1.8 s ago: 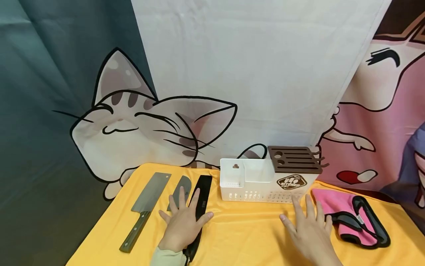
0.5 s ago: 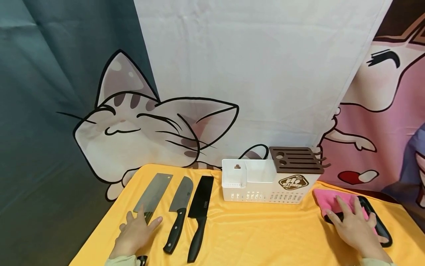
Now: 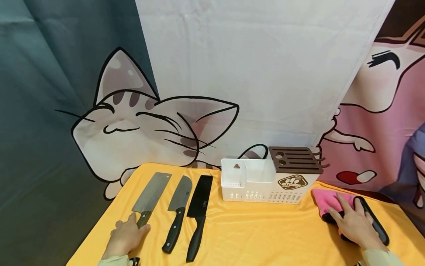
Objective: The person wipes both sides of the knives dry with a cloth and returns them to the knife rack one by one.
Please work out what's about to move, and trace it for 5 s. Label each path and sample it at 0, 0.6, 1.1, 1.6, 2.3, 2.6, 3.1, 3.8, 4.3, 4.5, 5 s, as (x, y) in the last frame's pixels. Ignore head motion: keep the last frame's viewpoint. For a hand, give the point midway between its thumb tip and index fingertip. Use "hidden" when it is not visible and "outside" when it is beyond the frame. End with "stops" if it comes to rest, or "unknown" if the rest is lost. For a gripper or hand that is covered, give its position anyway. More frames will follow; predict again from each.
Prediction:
steel cleaver with olive wooden handle: (147, 202) (147, 201) (148, 200) (149, 197) (148, 191) (151, 187) (163, 185) (191, 186) (221, 193) (231, 196) (243, 202)
pink cloth with black trim: (347, 212) (348, 212) (346, 211) (347, 211) (359, 199) (362, 193) (359, 187) (337, 186) (312, 190) (302, 191) (271, 204)
left hand: (140, 223) (138, 226) (142, 223) (143, 218) (142, 211) (141, 210) (150, 213) (179, 212) (203, 218) (211, 221) (232, 230)
right hand: (335, 200) (336, 207) (345, 209) (355, 209) (376, 198) (384, 196) (380, 190) (356, 190) (328, 198) (316, 199) (276, 217)

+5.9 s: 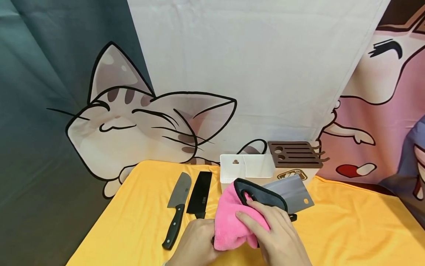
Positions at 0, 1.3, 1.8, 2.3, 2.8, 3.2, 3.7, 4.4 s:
steel cleaver with olive wooden handle: (267, 203) (252, 212) (253, 210) (247, 202) (243, 199) (242, 201) (251, 206) (254, 210)
pink cloth with black trim: (246, 214) (276, 194) (284, 188) (287, 191) (280, 200) (270, 210) (261, 213) (261, 204)
left hand: (227, 243) (232, 233) (230, 232) (224, 226) (223, 223) (225, 226) (227, 229) (229, 230)
right hand: (243, 222) (280, 198) (293, 196) (296, 199) (281, 210) (268, 219) (255, 224) (259, 212)

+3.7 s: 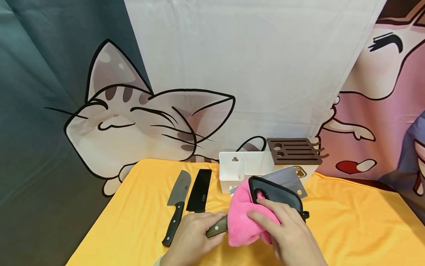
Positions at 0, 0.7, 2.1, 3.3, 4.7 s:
steel cleaver with olive wooden handle: (250, 203) (253, 207) (251, 202) (248, 193) (247, 194)
pink cloth with black trim: (259, 211) (259, 202) (301, 182) (327, 181) (254, 209)
left hand: (226, 227) (228, 228) (223, 224) stops
right hand: (253, 222) (257, 209) (316, 190) (347, 188) (255, 221)

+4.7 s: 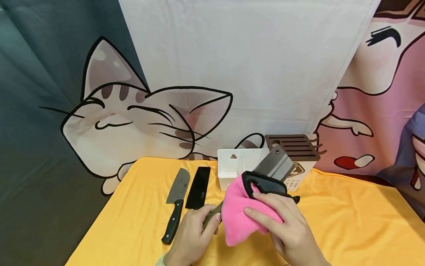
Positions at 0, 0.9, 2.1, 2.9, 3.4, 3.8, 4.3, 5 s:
steel cleaver with olive wooden handle: (245, 191) (249, 196) (255, 207) (258, 207) (253, 201) (249, 195) (244, 190) (244, 187)
pink cloth with black trim: (251, 206) (252, 205) (280, 185) (298, 178) (296, 178) (291, 182) (281, 190) (262, 206)
left hand: (220, 219) (224, 222) (232, 228) (232, 225) (227, 220) (224, 218) stops
right hand: (252, 219) (252, 210) (287, 189) (312, 181) (309, 184) (300, 189) (284, 198) (260, 213)

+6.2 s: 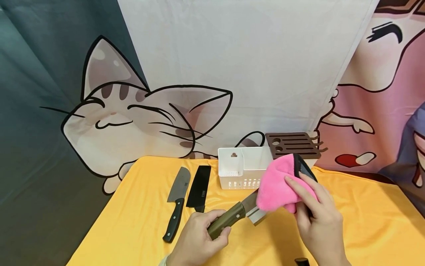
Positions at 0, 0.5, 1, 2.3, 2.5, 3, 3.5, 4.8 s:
steel cleaver with olive wooden handle: (255, 202) (259, 204) (255, 201) (244, 206) (236, 205) (223, 174) (228, 128) (267, 104)
pink cloth with black trim: (284, 183) (300, 177) (319, 177) (319, 178) (319, 178) (318, 178) (317, 179) (314, 179)
left hand: (232, 227) (232, 227) (226, 218) (214, 209) (212, 200) (210, 160) (214, 106) (258, 79)
right hand: (292, 188) (315, 183) (337, 182) (337, 181) (337, 180) (335, 180) stops

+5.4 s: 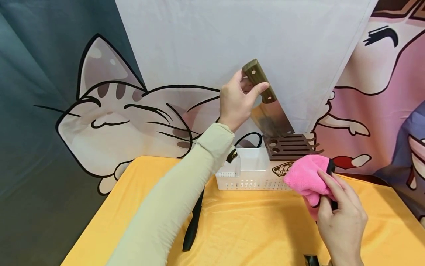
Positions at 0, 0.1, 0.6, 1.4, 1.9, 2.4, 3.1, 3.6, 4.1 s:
steel cleaver with olive wooden handle: (269, 109) (270, 109) (276, 113) (282, 122) (288, 130) (288, 133) stops
left hand: (264, 79) (264, 76) (271, 74) (281, 86) (290, 96) (291, 109) (284, 114) (257, 113) (223, 120)

